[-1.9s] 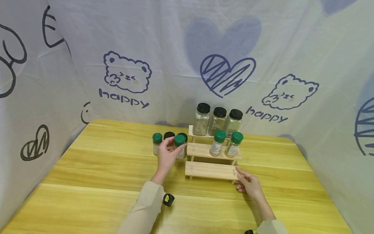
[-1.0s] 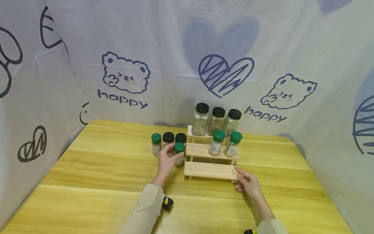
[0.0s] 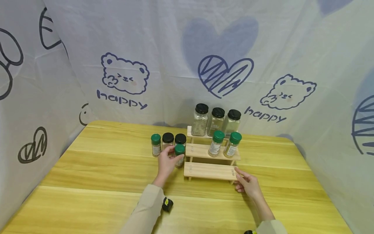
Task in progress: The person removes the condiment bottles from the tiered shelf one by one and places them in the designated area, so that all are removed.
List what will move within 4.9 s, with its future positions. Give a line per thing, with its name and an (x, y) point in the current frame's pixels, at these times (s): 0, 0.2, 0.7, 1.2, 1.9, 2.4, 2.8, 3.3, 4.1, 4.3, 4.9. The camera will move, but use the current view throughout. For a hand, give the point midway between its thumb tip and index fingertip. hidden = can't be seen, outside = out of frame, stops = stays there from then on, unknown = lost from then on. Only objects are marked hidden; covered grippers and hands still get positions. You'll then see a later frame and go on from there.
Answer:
left hand: (180, 149) (180, 149) (179, 150) (179, 155) (190, 159) (196, 157) (201, 154) (205, 148) (214, 138) (215, 136) (217, 134)

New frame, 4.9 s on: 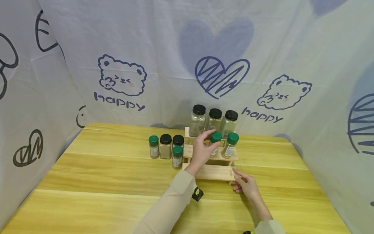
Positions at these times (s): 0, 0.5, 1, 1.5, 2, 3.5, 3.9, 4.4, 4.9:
green-capped spice jar: (214, 144) (215, 144) (214, 147) (209, 153) (203, 157) (183, 165) (177, 166) (171, 165) (167, 161)
left hand: (215, 135) (215, 136) (214, 138) (210, 144) (203, 148) (182, 155) (177, 156) (171, 155) (168, 151)

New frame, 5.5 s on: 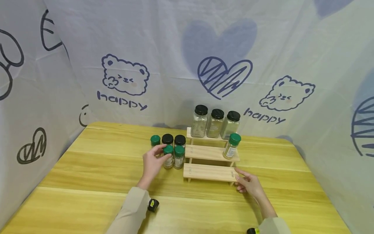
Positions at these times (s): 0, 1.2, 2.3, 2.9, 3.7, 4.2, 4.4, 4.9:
left hand: (169, 148) (168, 148) (171, 155) (188, 159) (208, 156) (218, 151) (223, 149) (227, 140)

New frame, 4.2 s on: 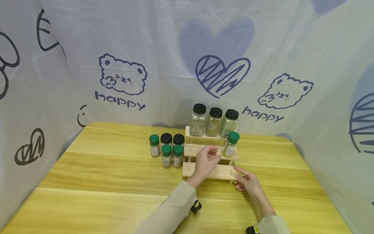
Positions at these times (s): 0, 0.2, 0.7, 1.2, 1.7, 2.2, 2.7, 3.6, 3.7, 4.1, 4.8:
green-capped spice jar: (230, 144) (230, 144) (230, 144) (231, 143) (231, 144) (229, 146) (223, 151) (211, 156) (209, 157) (200, 159) (185, 161)
left hand: (217, 150) (222, 147) (226, 138) (230, 136) (231, 136) (229, 138) (223, 142) (211, 148) (209, 148) (200, 150) (186, 153)

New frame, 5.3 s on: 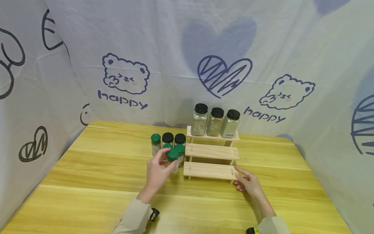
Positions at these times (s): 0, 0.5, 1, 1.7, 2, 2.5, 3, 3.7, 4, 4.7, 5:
green-capped spice jar: (174, 161) (160, 158) (157, 155) stops
left hand: (174, 153) (161, 150) (157, 147) (157, 145) (157, 144) (157, 145) (157, 149) (172, 152) (180, 152) (193, 141) (194, 135)

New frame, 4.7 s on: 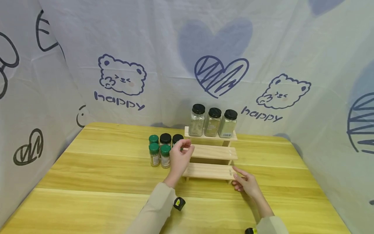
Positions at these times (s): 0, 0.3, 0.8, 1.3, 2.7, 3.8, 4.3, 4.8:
tall black-capped glass jar: (197, 120) (197, 120) (197, 120) (197, 120) (197, 120) (194, 131) (189, 140) (184, 149)
left hand: (191, 142) (192, 136) (193, 122) (195, 115) (199, 110) (195, 120) (191, 129) (186, 138)

